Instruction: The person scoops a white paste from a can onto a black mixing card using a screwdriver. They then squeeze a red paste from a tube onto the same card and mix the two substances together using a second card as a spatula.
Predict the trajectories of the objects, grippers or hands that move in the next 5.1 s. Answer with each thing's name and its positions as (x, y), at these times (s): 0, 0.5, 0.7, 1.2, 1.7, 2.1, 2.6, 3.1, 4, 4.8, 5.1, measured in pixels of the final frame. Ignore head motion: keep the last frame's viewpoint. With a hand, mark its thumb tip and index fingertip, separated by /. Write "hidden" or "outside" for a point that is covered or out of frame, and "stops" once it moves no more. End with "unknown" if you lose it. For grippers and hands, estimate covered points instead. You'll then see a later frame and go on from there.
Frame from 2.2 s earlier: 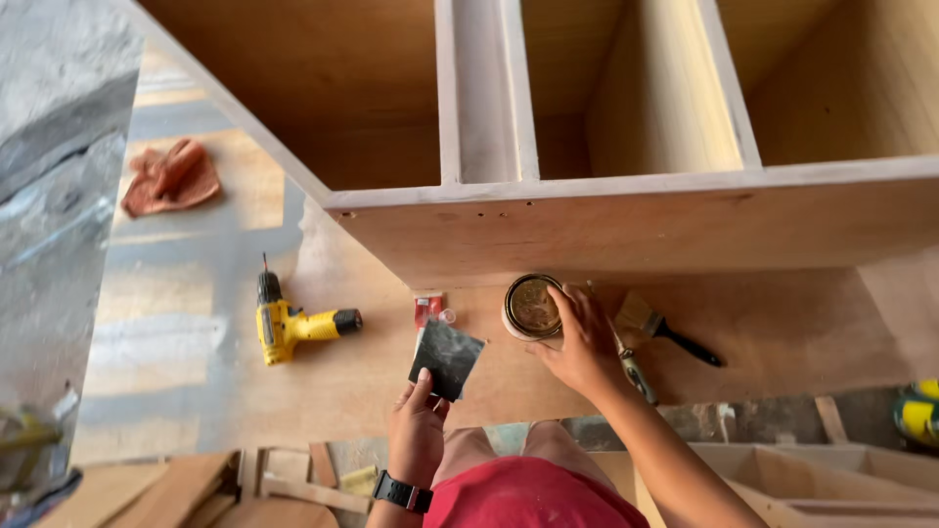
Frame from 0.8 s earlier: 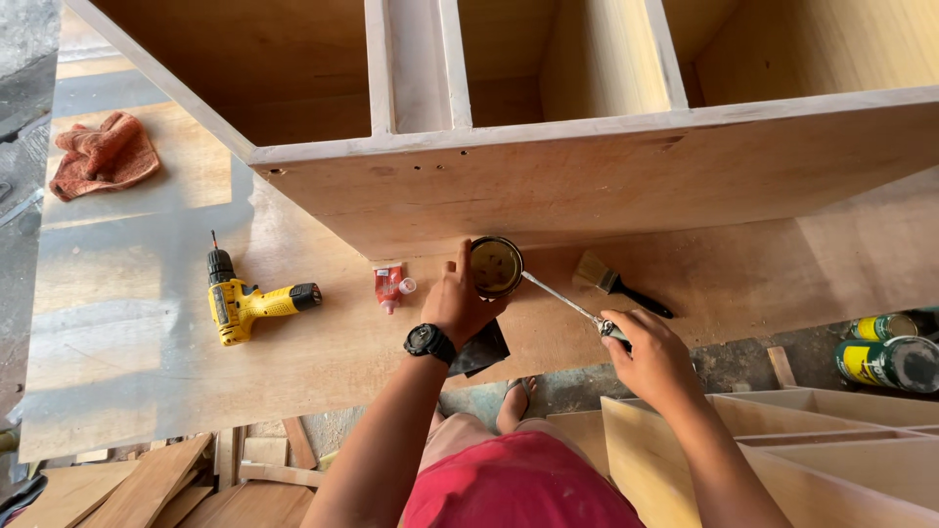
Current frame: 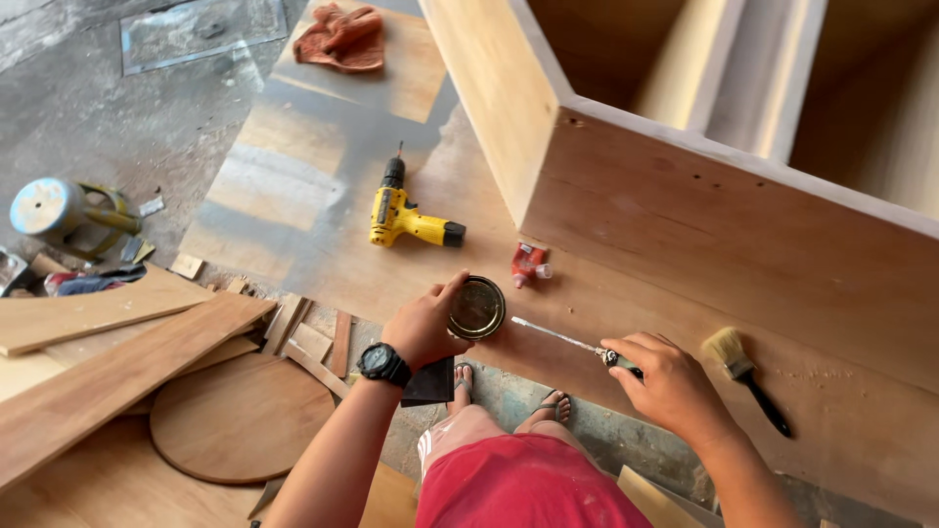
round metal can lid: (475, 307) (473, 302) (474, 303) (473, 303) (468, 298) (471, 301) (458, 269) (412, 287) stops
flathead screwdriver: (605, 355) (583, 341) (583, 345) (577, 355) (571, 359) (573, 359) (586, 355) (571, 353) (557, 350) (577, 341) (698, 345)
black mixing card: (430, 381) (438, 384) (443, 382) (439, 377) (451, 385) (452, 398) (420, 338) (366, 337) (382, 324) (528, 353) (611, 333)
left hand: (469, 347)/(465, 270) (480, 345)/(455, 269) (483, 340)/(460, 273) (481, 334)/(469, 282) (475, 326)/(472, 325) (475, 332)/(468, 338) (448, 279)/(444, 281) (388, 294)/(386, 301) (359, 289)/(366, 289) (512, 287)/(506, 293) (592, 347)/(586, 351)
right hand: (616, 372)/(604, 345) (598, 358)/(585, 336) (596, 360)/(584, 337) (582, 371)/(574, 349) (570, 377)/(567, 353) (572, 376)/(568, 351) (580, 371)/(579, 344) (570, 371)/(567, 345) (559, 371)/(558, 343) (541, 348)/(578, 366) (641, 344)/(663, 342)

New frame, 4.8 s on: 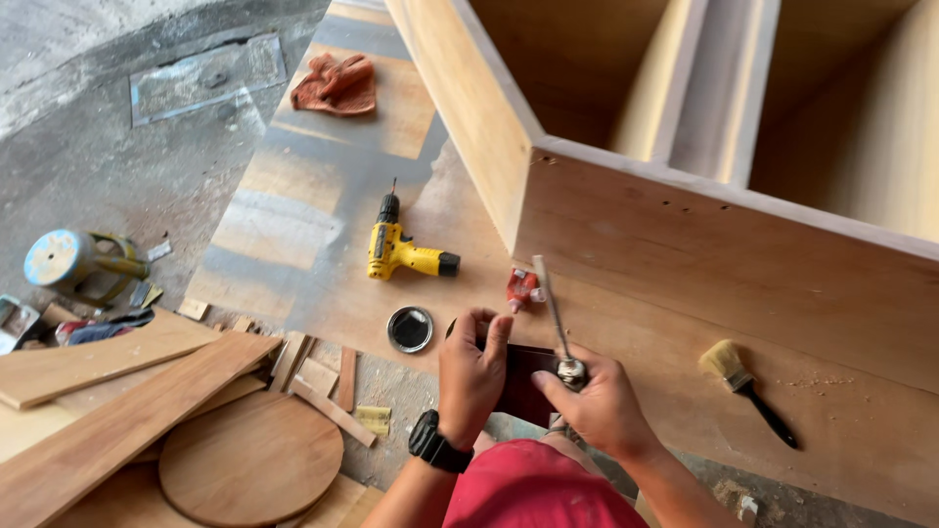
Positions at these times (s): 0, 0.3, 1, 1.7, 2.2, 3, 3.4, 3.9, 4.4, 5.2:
flathead screwdriver: (569, 367) (683, 363) (688, 352) (698, 337) (679, 339) (577, 336) (567, 353) (500, 364) (540, 360) (746, 427)
black mixing card: (525, 381) (604, 356) (613, 349) (639, 333) (602, 330) (376, 321) (415, 346) (469, 391) (486, 374) (647, 395)
dark reddish-black mixing card: hidden hidden hidden (588, 331) (527, 308) (362, 362) (372, 334) (414, 363) (459, 395) (609, 374)
left hand: (505, 318)/(500, 325) (587, 372)/(581, 375) (556, 332)/(567, 346) (578, 331)/(577, 333) (513, 323)/(531, 307) (347, 331)/(357, 340) (395, 348)/(403, 355) (473, 375)/(474, 375) (474, 365)/(470, 371) (631, 379)/(629, 376)
right hand: (538, 376)/(574, 391) (634, 365)/(656, 361) (644, 360)/(678, 372) (653, 339)/(672, 348) (640, 342)/(652, 344) (565, 365)/(572, 333) (534, 371)/(534, 367) (481, 370)/(485, 362) (515, 363)/(520, 373) (704, 405)/(702, 389)

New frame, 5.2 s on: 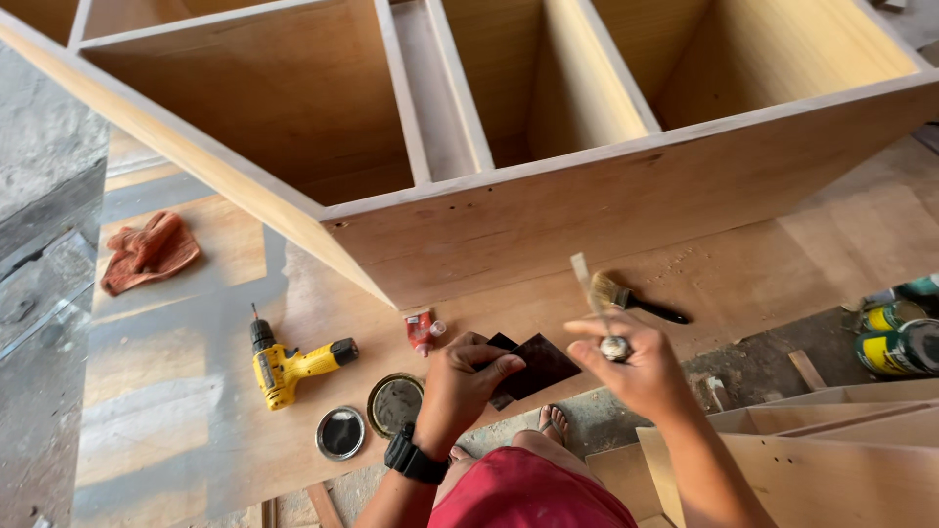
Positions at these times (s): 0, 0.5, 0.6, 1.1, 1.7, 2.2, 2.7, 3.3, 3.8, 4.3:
flathead screwdriver: (612, 343) (612, 349) (615, 351) (609, 322) (568, 317) (594, 314) (621, 294) (630, 285) (587, 312) (484, 348)
black mixing card: (540, 365) (536, 361) (534, 357) (568, 351) (534, 350) (532, 326) (554, 322) (555, 281) (469, 300) (313, 407)
dark reddish-black mixing card: (503, 367) (515, 367) (517, 367) (528, 368) (503, 388) (506, 372) (531, 374) (524, 339) (486, 356) (364, 438)
left hand: (521, 360)/(520, 358) (514, 348)/(515, 351) (510, 343)/(512, 347) (550, 348)/(547, 349) (508, 353)/(508, 355) (501, 330)/(502, 339) (532, 340)/(522, 350) (476, 305)/(522, 321) (456, 334)/(453, 366) (333, 438)/(336, 431)
right hand: (575, 347)/(570, 334) (580, 352)/(583, 365) (584, 352)/(588, 366) (572, 333)/(567, 318) (539, 329)/(542, 339) (564, 326)/(563, 323) (581, 298)/(591, 312) (589, 290)/(603, 302) (551, 321)/(560, 334) (495, 370)/(479, 350)

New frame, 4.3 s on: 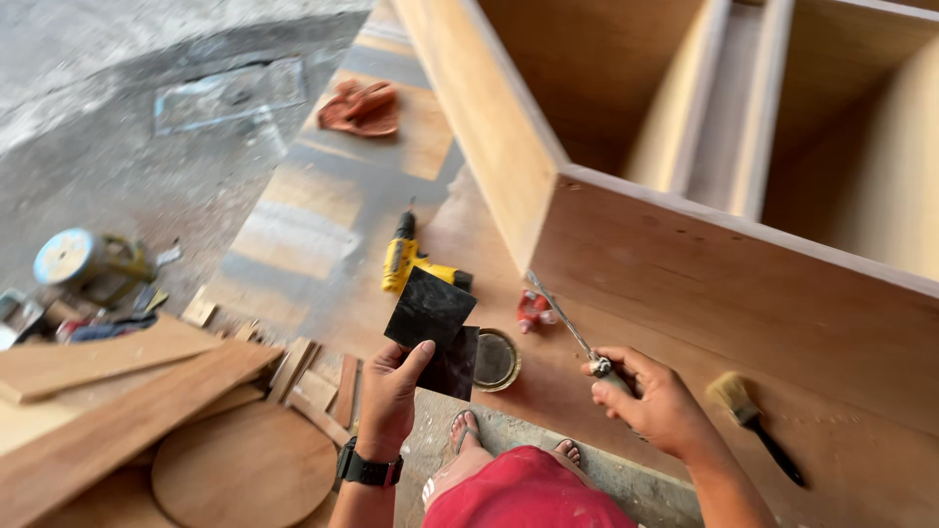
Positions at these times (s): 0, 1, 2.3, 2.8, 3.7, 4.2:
flathead screwdriver: (599, 364) (517, 360) (487, 350) (499, 347) (504, 343) (535, 344)
black mixing card: (430, 311) (383, 341) (438, 357) (441, 355) (432, 361) (416, 357)
dark reddish-black mixing card: (452, 362) (403, 384) (464, 404) (468, 396) (457, 406) (446, 403)
left hand: (430, 345)/(434, 341) (368, 368)/(375, 366) (430, 384)/(438, 379) (435, 381)/(438, 377) (435, 390)/(430, 393) (423, 393)/(421, 392)
right hand: (597, 389)/(591, 362) (533, 373)/(529, 349) (493, 362)/(484, 339) (498, 355)/(506, 334) (500, 344)/(517, 326) (552, 332)/(571, 329)

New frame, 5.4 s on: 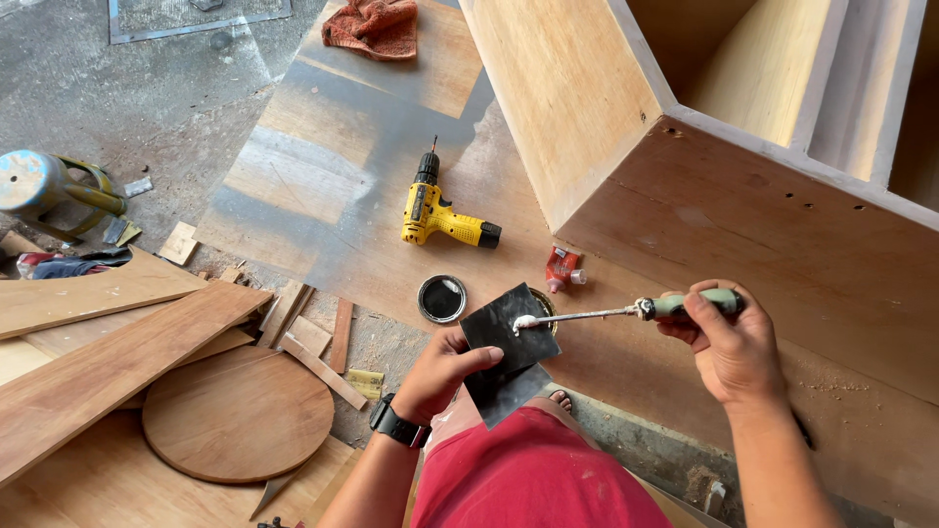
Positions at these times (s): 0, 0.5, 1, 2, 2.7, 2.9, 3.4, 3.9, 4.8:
flathead screwdriver: (643, 309) (634, 331) (638, 335) (642, 344) (640, 350) (642, 352) (656, 329) (656, 358) (656, 360)
black mixing card: (511, 331) (509, 328) (511, 329) (512, 325) (517, 317) (520, 318) (516, 311) (395, 273) (390, 316)
dark reddish-black mixing card: (509, 393) (509, 397) (509, 398) (503, 392) (506, 386) (507, 386) (503, 382) (418, 313) (419, 340)
left hand: (502, 355)/(504, 351) (502, 356)/(499, 359) (505, 359)/(502, 363) (502, 350)/(497, 355) (508, 342)/(510, 347) (510, 342)/(512, 343) (502, 336)/(499, 336) (403, 290)/(405, 291) (396, 330)/(401, 323)
right hand: (689, 301)/(695, 295) (670, 352)/(654, 323) (668, 353)/(655, 338) (654, 367)/(648, 328) (645, 372)/(648, 337) (645, 375)/(651, 340) (664, 351)/(671, 334) (645, 372)/(661, 357) (453, 285)/(448, 281)

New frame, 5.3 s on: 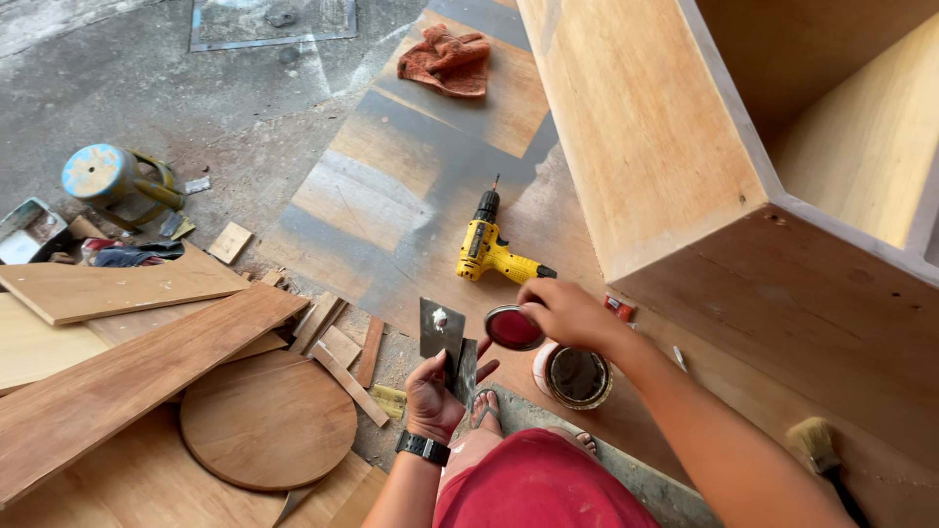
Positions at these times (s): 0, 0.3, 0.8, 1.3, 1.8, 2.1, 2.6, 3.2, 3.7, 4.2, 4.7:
small metal can of paste: (574, 374) (574, 374) (574, 374) (574, 374) (568, 372) (631, 397) (700, 410) (718, 424) stops
round metal can lid: (514, 327) (590, 358) (577, 373) (566, 371) (570, 369) (640, 398) (719, 413) (718, 422) stops
black mixing card: (442, 330) (473, 312) (476, 320) (480, 329) (499, 332) (538, 333) (530, 331) (517, 360) (517, 361) (531, 364) (537, 367)
dark reddish-black mixing card: (464, 371) (494, 355) (497, 359) (501, 370) (516, 377) (551, 385) (553, 378) (537, 412) (532, 414) (536, 420) (540, 425)
red paste tube: (619, 308) (619, 308) (619, 308) (619, 308) (619, 308) (619, 308) (619, 308) (610, 308) (625, 335) (625, 342) (630, 345)
left hand: (447, 356)/(465, 344) (476, 336)/(485, 330) (480, 342)/(486, 337) (487, 349)/(495, 342) (504, 352)/(514, 343) (539, 358)/(545, 355) (536, 347)/(537, 351) (517, 384)/(523, 383) (516, 388)/(511, 395) (524, 388)/(518, 393) (528, 391)/(521, 395)
right hand: (524, 307)/(521, 309) (617, 384)/(600, 378) (591, 415)/(583, 407) (551, 405)/(561, 353) (549, 405)/(570, 339) (616, 422)/(635, 370) (646, 403)/(692, 369) (580, 326)/(607, 319) (623, 354)/(615, 323) (639, 337)/(618, 333) (664, 329)/(628, 318)

